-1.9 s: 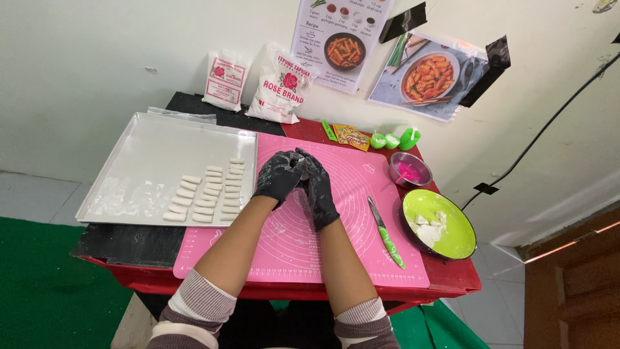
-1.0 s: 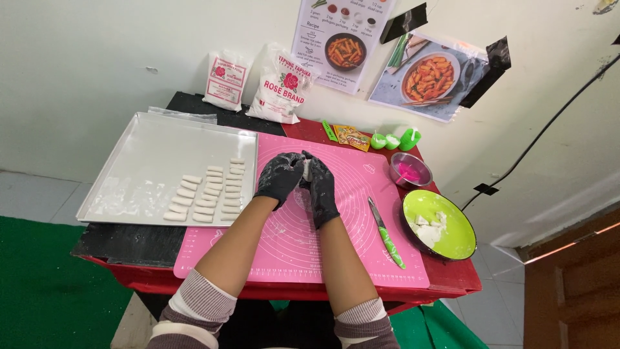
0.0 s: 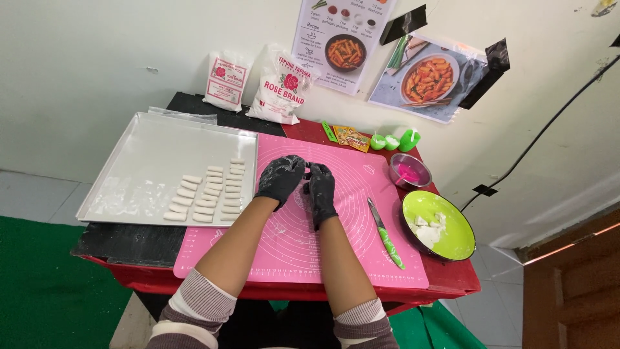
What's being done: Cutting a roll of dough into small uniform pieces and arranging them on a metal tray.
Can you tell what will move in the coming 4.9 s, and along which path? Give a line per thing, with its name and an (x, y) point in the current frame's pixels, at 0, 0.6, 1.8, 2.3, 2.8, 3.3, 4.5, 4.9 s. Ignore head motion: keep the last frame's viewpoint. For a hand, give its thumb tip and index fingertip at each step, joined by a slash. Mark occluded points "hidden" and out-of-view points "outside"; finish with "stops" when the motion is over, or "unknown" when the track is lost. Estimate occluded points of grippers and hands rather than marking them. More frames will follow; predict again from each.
small lump of white dough: hidden hidden hidden hidden (313, 180) hidden hidden (301, 164)
left hand: (304, 163)/(300, 164) (307, 164)/(302, 164) (312, 167)/(307, 168) (315, 168)/(309, 168) (310, 170)/(306, 171) (303, 156)/(287, 153) (304, 162)/(301, 153) (308, 159)/(306, 152)
right hand: (311, 164)/(306, 165) (312, 169)/(315, 157) (324, 152)/(314, 160) (325, 153)/(317, 161) (323, 159)/(322, 163) (314, 153)/(312, 143) (335, 158)/(322, 150) (329, 158)/(315, 152)

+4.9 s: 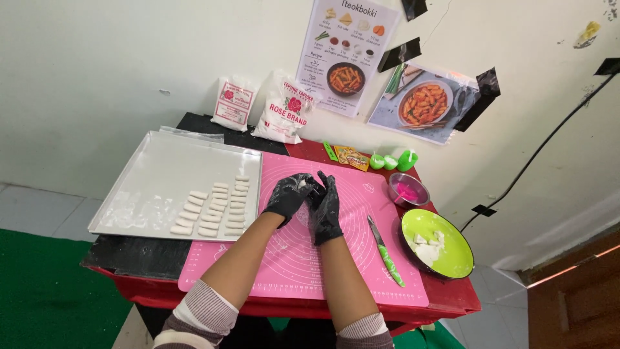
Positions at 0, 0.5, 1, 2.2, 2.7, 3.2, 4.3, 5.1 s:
small lump of white dough: (303, 183) (309, 188) (315, 193) (322, 200) hidden hidden (332, 202) (327, 216)
left hand: (310, 179)/(309, 172) (310, 184)/(310, 171) (312, 179)/(296, 165) (314, 181)/(295, 168) (311, 179)/(293, 164) (308, 176)/(292, 163) (308, 179)/(298, 164) (312, 187)/(298, 176)
right hand: (330, 177)/(317, 172) (322, 175)/(302, 175) (323, 175)/(311, 177) (335, 181)/(317, 177) (347, 179)/(324, 181) (345, 180)/(327, 188) (344, 189)/(339, 178) (350, 190)/(343, 178)

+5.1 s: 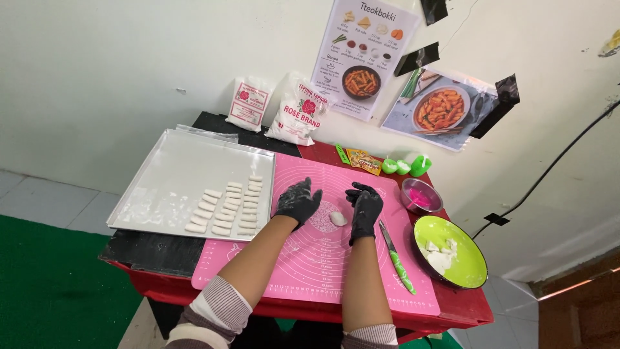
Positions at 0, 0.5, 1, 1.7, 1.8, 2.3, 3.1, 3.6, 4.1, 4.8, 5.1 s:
small lump of white dough: (337, 219) (337, 219) (337, 214) (345, 227) (349, 228) hidden hidden hidden (351, 253) hidden hidden
left hand: (323, 188)/(309, 176) (322, 206)/(315, 186) (320, 200)/(317, 184) stops
right hand: (360, 193)/(354, 180) (349, 184)/(343, 173) (332, 217)/(331, 209) (332, 206)/(330, 204) (333, 203)/(333, 201) (342, 219)/(345, 206) (320, 182)/(325, 171) (331, 221)/(327, 206) (341, 278)/(337, 245) (325, 183)/(327, 170) (323, 197)/(319, 182)

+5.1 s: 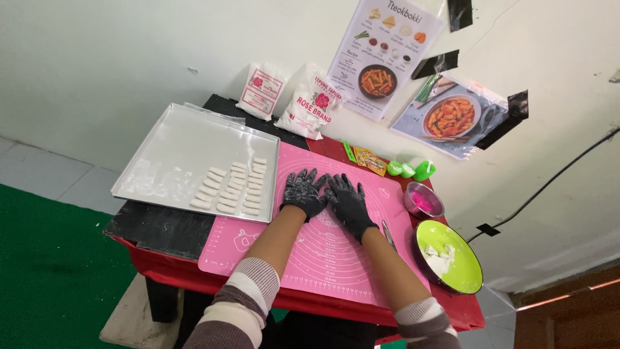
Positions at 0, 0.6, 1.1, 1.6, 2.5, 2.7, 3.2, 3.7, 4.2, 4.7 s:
right hand: (328, 195)/(325, 179) (354, 241)/(356, 214) (328, 222)/(337, 200) (324, 204)/(328, 188) (334, 256)/(339, 221) (328, 228)/(336, 201) (319, 196)/(324, 180) (329, 239)/(335, 208) (332, 256)/(337, 222) (318, 210)/(323, 192)

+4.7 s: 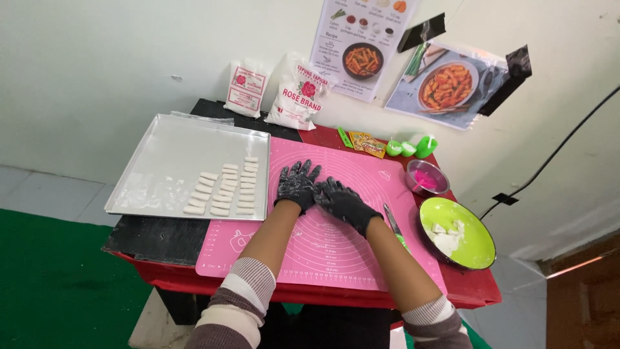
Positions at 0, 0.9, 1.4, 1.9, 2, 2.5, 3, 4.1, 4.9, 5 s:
right hand: (316, 201)/(320, 183) (335, 247)/(334, 212) (335, 250)/(334, 214) (317, 190)/(319, 171) (317, 191)/(319, 172) (333, 244)/(335, 209) (335, 247)/(337, 213) (338, 259)/(341, 219) (320, 191)/(326, 176) (319, 189)/(325, 176)

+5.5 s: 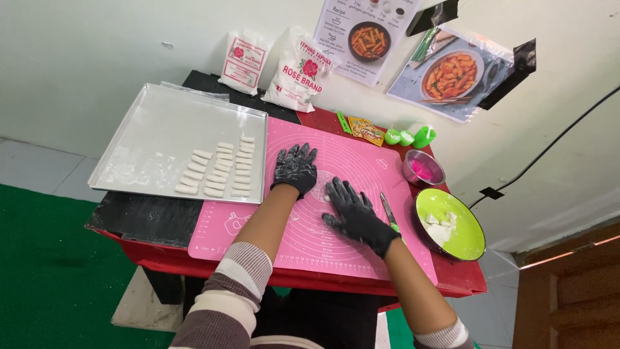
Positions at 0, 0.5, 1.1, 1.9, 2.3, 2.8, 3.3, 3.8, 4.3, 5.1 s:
small lump of white dough: (340, 198) (341, 201) (345, 203) (349, 206) (348, 206) (346, 206) (343, 205) hidden hidden (340, 189)
right hand: (326, 219)/(328, 186) (325, 231)/(331, 196) (316, 173)/(320, 157) (323, 246)/(330, 207) (319, 187)/(321, 166) (317, 180)/(320, 161) (330, 242)/(330, 206) (326, 187)/(326, 167) (318, 178)/(319, 159) (326, 202)/(327, 177)

